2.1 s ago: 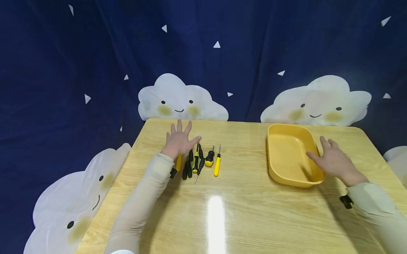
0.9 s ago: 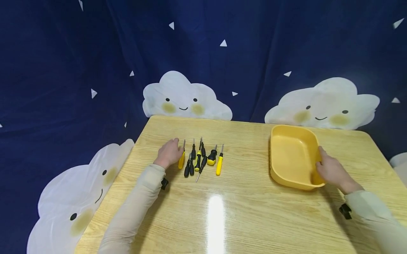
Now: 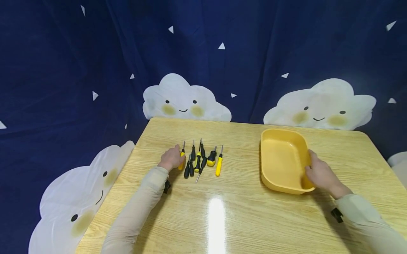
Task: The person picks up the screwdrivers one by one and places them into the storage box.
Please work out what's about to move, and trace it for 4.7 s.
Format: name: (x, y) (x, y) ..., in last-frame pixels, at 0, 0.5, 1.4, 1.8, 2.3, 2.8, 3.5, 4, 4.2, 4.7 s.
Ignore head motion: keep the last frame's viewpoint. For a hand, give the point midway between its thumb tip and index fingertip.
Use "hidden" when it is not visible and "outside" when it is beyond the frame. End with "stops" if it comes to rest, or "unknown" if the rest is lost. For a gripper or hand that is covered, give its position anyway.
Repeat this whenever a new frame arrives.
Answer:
yellow plastic storage box: (287, 161) (280, 163) (268, 167) (265, 167) (261, 166) (259, 169) stops
yellow-handled screwdriver: (182, 157) (182, 157) (182, 156) (182, 154) (183, 149) (190, 147) (204, 144) (218, 145) (225, 144) (239, 146)
left hand: (184, 152) (185, 152) (185, 153) (185, 151) (186, 144) (195, 140) (209, 137) (223, 138) (229, 136) (243, 139)
right hand: (310, 156) (303, 157) (291, 160) (288, 160) (286, 160) stops

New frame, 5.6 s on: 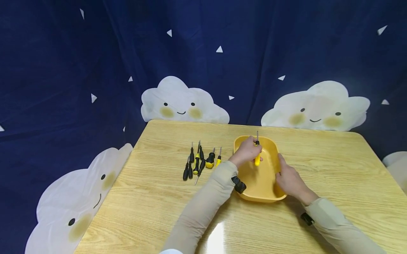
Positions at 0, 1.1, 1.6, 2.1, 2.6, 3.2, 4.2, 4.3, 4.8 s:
yellow-handled screwdriver: (258, 150) (261, 160) (261, 163) (261, 166) (261, 169) (264, 170) (270, 170) stops
left hand: (261, 144) (262, 154) (261, 156) (262, 161) (263, 163) (264, 163) (263, 137) (258, 133) (220, 134)

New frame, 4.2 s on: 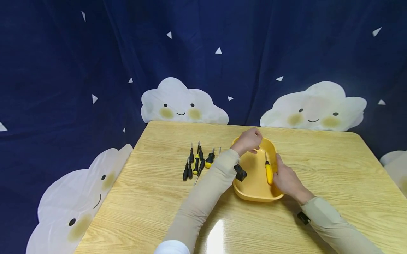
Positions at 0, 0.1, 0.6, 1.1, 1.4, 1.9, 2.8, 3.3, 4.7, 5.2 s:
black-handled screwdriver: (186, 171) (186, 171) (186, 171) (186, 171) (186, 171) (186, 171) (186, 173) (181, 171) (185, 145) (198, 141)
left hand: (262, 137) (257, 133) (220, 134) (199, 146) (192, 152) (188, 160) (188, 164) (186, 160) (188, 143) (203, 139)

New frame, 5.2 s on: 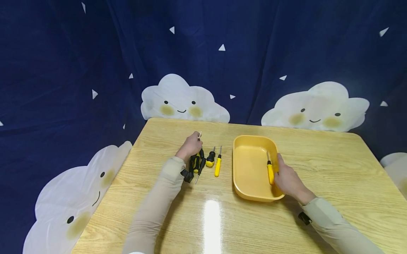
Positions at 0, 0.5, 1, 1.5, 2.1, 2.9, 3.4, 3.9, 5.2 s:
black-handled screwdriver: (199, 140) (217, 139) (234, 146) (246, 150) (256, 157) (262, 163) (261, 167) (262, 172) (266, 174)
left hand: (204, 138) (222, 136) (238, 138) (250, 143) (260, 150) (265, 158) (262, 160) (263, 164) (267, 161)

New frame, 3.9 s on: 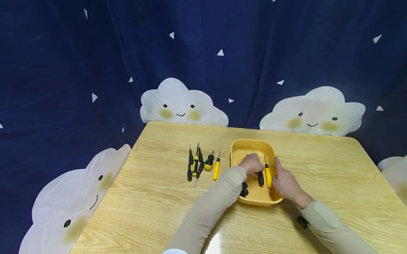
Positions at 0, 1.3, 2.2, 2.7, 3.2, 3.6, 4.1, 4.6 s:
left hand: (262, 167) (265, 164) (243, 145) (214, 146) (195, 155) (191, 159) stops

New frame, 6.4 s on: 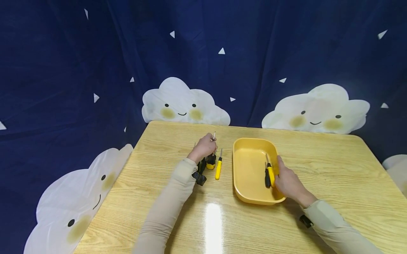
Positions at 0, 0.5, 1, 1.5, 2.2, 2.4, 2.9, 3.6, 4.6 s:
black-handled screwdriver: (212, 143) (234, 151) (251, 154) (258, 158) (259, 163) (259, 165) (257, 168) (263, 170) (263, 170)
left hand: (218, 142) (239, 143) (256, 147) (263, 152) (264, 160) (264, 160) (259, 162) (261, 167) (265, 150)

